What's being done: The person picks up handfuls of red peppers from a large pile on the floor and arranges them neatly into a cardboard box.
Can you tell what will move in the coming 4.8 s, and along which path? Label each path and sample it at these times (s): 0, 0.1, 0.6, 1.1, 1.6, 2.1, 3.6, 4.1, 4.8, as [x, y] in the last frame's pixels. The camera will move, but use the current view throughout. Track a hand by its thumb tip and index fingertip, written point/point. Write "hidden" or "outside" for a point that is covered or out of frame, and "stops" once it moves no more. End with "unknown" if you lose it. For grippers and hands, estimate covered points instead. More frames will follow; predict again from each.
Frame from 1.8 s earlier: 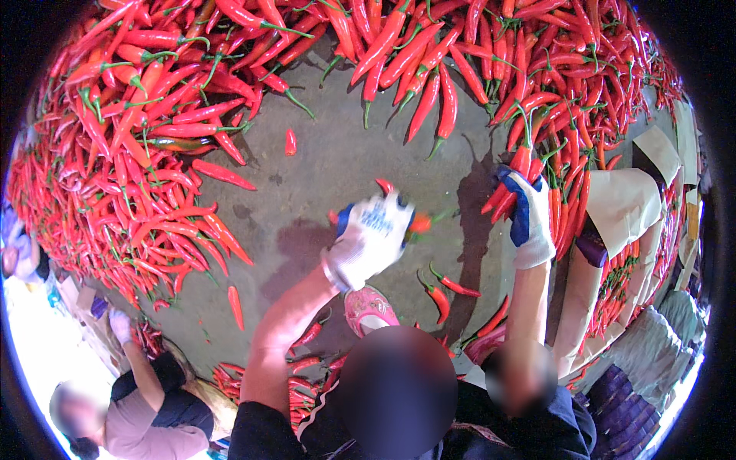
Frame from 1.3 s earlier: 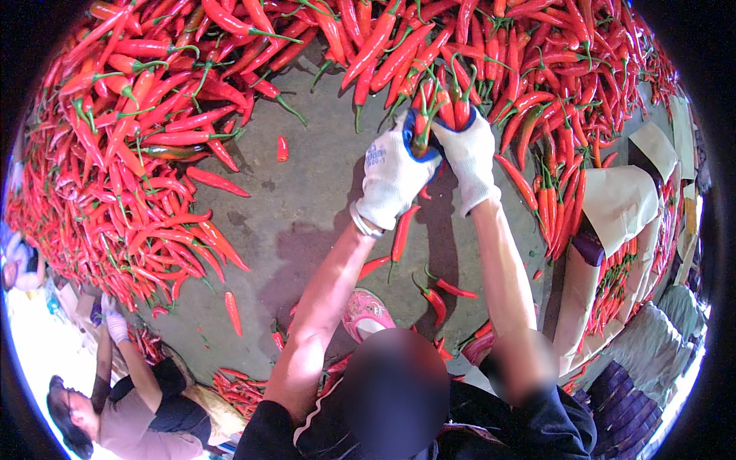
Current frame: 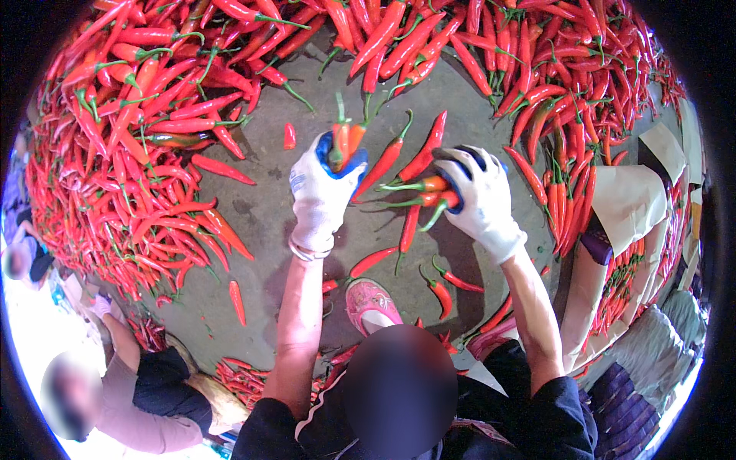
bunch of red peppers: [345, 143] [376, 142] [367, 168] [417, 251] [424, 204] [417, 180] [630, 245] [634, 231] [634, 231]
bunch of red peppers: [437, 191] [419, 181] [485, 196] [496, 203] [479, 211] [458, 189] hidden hidden hidden
left hand: [370, 160]/[350, 140] [386, 164]/[366, 142] [372, 188]/[358, 160] [416, 268]/[413, 249] [446, 219]/[445, 183] [442, 194]/[435, 171] [636, 249]/[647, 250] [623, 257]/[631, 252] [622, 256]/[627, 250]
right hand: [449, 193]/[443, 164] [443, 182]/[430, 155] [469, 202]/[470, 190] [492, 209]/[485, 199] [452, 236]/[468, 192] [445, 207]/[463, 174] [642, 282]/[641, 268] [639, 255]/[646, 250] [641, 256]/[649, 249]

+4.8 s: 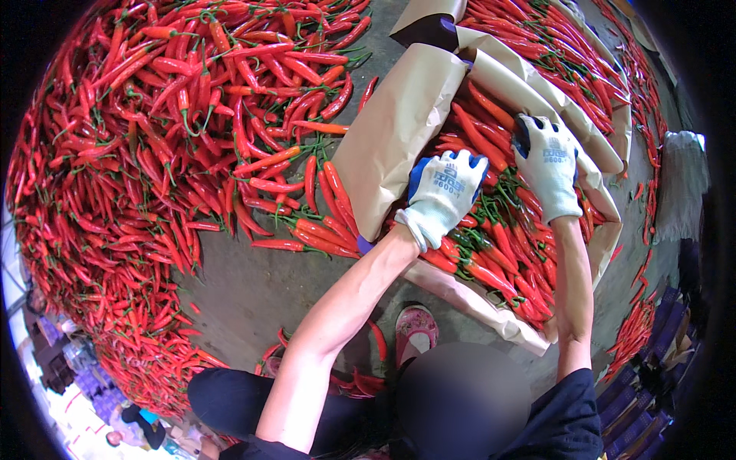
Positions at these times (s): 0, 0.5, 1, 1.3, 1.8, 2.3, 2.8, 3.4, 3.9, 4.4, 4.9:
green-tinged red pepper: hidden hidden hidden hidden hidden hidden hidden [200, 262] [200, 262] [260, 229] [239, 301]
left hand: [474, 179]/[480, 162] [439, 222]/[447, 197] [269, 295]/[263, 288] [306, 346]/[288, 330] [365, 378]/[360, 358] [392, 419]/[394, 416] [306, 360]/[299, 351] [249, 273]/[244, 270] [296, 254]/[286, 242] [285, 217]/[285, 205] [296, 337]/[291, 321]
right hand: [522, 138]/[526, 116] [500, 156]/[503, 135] [325, 327]/[306, 300] [336, 346]/[320, 321] [396, 357]/[391, 336] [414, 399]/[416, 396] [333, 345]/[331, 347] [285, 270]/[278, 252] [334, 250]/[317, 231] [347, 256]/[335, 243] [352, 258]/[340, 246]

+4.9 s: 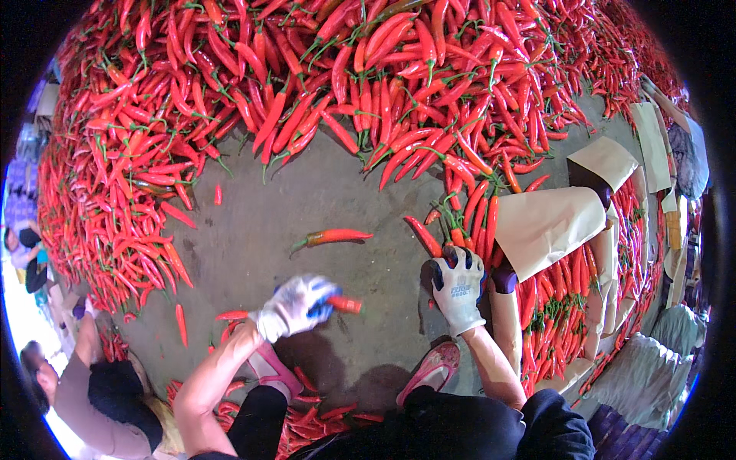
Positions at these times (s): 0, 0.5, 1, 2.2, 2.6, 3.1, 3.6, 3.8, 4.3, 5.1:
handful of red peppers: hidden [469, 69] [466, 46] [372, 140] [377, 171] hidden hidden hidden hidden hidden
handful of red peppers: hidden hidden hidden [472, 41] [488, 51] [478, 59] [414, 126] [379, 158] stops
left hand: [329, 312]/[337, 293] [427, 95]/[408, 66] [458, 65]/[415, 38] [318, 172]/[304, 142] [455, 52]/[425, 16] [480, 40]/[444, 14] [387, 127]/[389, 107] [318, 174]/[310, 146] [319, 249]/[313, 232] [301, 264]/[297, 247]
right hand: [443, 276]/[445, 259] [512, 95]/[541, 79] [493, 43]/[525, 42] [407, 184]/[398, 125] [526, 36]/[526, 41] [499, 44]/[488, 40] [372, 148]/[366, 156] [368, 209]/[364, 186] [420, 243]/[433, 201] [365, 268]/[370, 238]

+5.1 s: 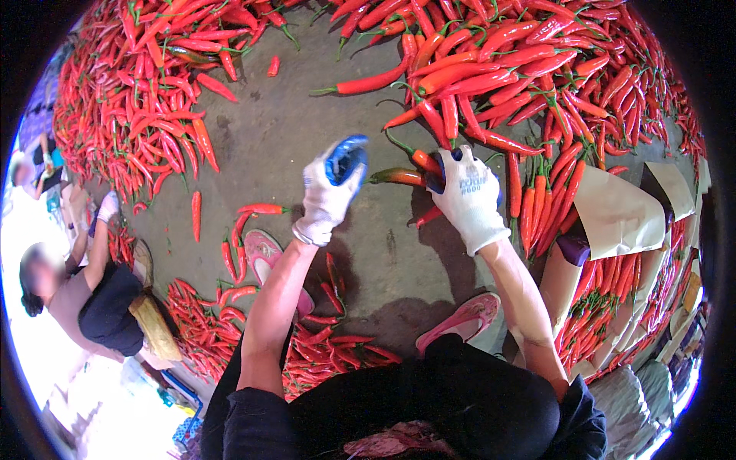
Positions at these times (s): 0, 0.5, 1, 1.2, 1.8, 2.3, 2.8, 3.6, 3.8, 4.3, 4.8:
green-tinged red pepper: [399, 177] [378, 179] [372, 184] [373, 196] [421, 210] [345, 176] [307, 176] [396, 191] [382, 194] [370, 250] [381, 131]
curved red pepper: [428, 162] [433, 173] [445, 199] [445, 199] [442, 196] [366, 188] [327, 182] [394, 206] [380, 209] [365, 258] [382, 143]
small bunch of red peppers: hidden hidden [483, 194] [491, 207] [524, 174] [435, 181] [423, 211] [545, 207] [479, 182] [436, 155] [484, 163]
stubby red pepper: hidden hidden hidden hidden hidden [437, 127] [437, 127] [437, 127] [437, 127] [444, 115] [414, 199]
left hand: [361, 162]/[360, 142] [389, 187]/[389, 161] [365, 189]/[364, 163] [369, 190]/[378, 165] [428, 220]/[423, 196] [353, 188]/[361, 167] [326, 185]/[331, 169] [399, 209]/[383, 184] [384, 211]/[372, 186] [365, 268]/[366, 246] [402, 150]/[388, 127]
right hand: [433, 185]/[447, 154] [438, 198]/[454, 171] [489, 202]/[473, 184] [486, 211]/[478, 197] [507, 173]/[507, 168] [425, 195]/[425, 201] [440, 221]/[428, 189] [553, 219]/[552, 189] [481, 200]/[482, 167] [452, 169]/[441, 133] [462, 180]/[472, 158]

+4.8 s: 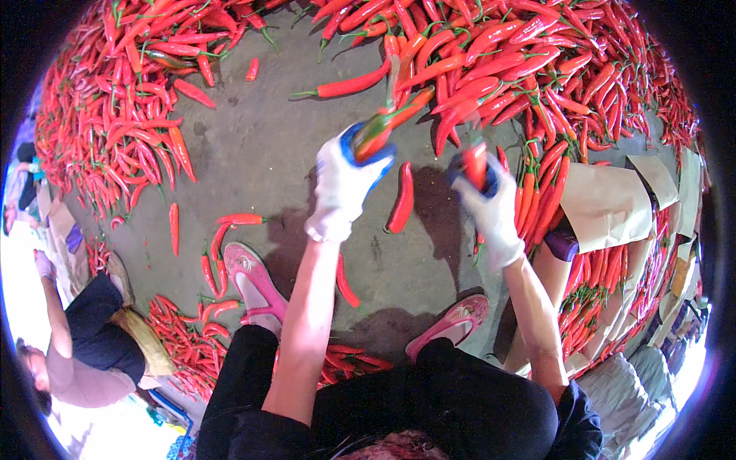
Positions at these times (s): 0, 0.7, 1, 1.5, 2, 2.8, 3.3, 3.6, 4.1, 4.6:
green-tinged red pepper: [370, 133] [324, 178] [334, 177] [380, 171] [329, 197] [378, 167] [367, 115] [359, 84] [339, 173] [384, 67]
curved red pepper: [373, 145] [337, 176] [349, 171] [346, 183] [343, 193] [373, 182] [361, 130] [352, 99] hidden hidden
small bunch of red peppers: [475, 164] [479, 177] [473, 181] [487, 176] [433, 177] [465, 198] [423, 267] [468, 115] [487, 132] [446, 89]
left hand: [393, 152]/[378, 129] [353, 186]/[347, 177] [367, 182]/[360, 173] [383, 179]/[368, 165] [356, 208]/[351, 194] [386, 194]/[374, 168] [315, 281]/[323, 257] [366, 105]/[353, 72] [343, 195]/[352, 170] [406, 78]/[397, 68]
right hand: [453, 182]/[462, 160] [466, 180]/[457, 185] [451, 190]/[459, 185] [469, 181]/[468, 184] [428, 190]/[425, 176] [454, 211]/[449, 202] [422, 293]/[419, 280] [449, 126]/[446, 127] [468, 140]/[466, 134] [423, 91]/[426, 95]

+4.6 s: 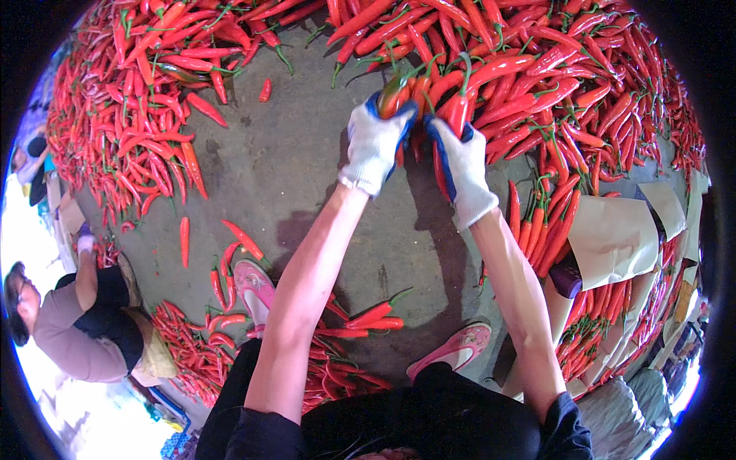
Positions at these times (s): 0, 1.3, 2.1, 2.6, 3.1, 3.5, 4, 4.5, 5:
green-tinged red pepper: [392, 94] [329, 192] [352, 198] [253, 244] [290, 226] [289, 215] [319, 144] [341, 215] [360, 201]
curved red pepper: hidden [342, 189] [297, 217] [273, 234] [307, 221] [306, 208] hidden hidden hidden
small bunch of red peppers: [454, 118] [472, 210] [449, 202] [360, 239] [378, 175] [433, 156] [461, 177] [415, 262] [520, 137]
left hand: [414, 107]/[405, 96] [354, 195]/[343, 185] [363, 210]/[343, 199] [279, 233]/[280, 219] [319, 223]/[323, 198] [323, 213]/[319, 184] [363, 145]/[352, 122] [347, 239]/[353, 209] [499, 124]/[490, 99]
right hand: [431, 120]/[434, 124] [463, 204]/[457, 201] [430, 204]/[425, 195] [368, 259]/[376, 227] [397, 179]/[398, 165] [421, 178]/[438, 151] [446, 177]/[452, 160] [404, 277]/[408, 239] [513, 120]/[514, 113]

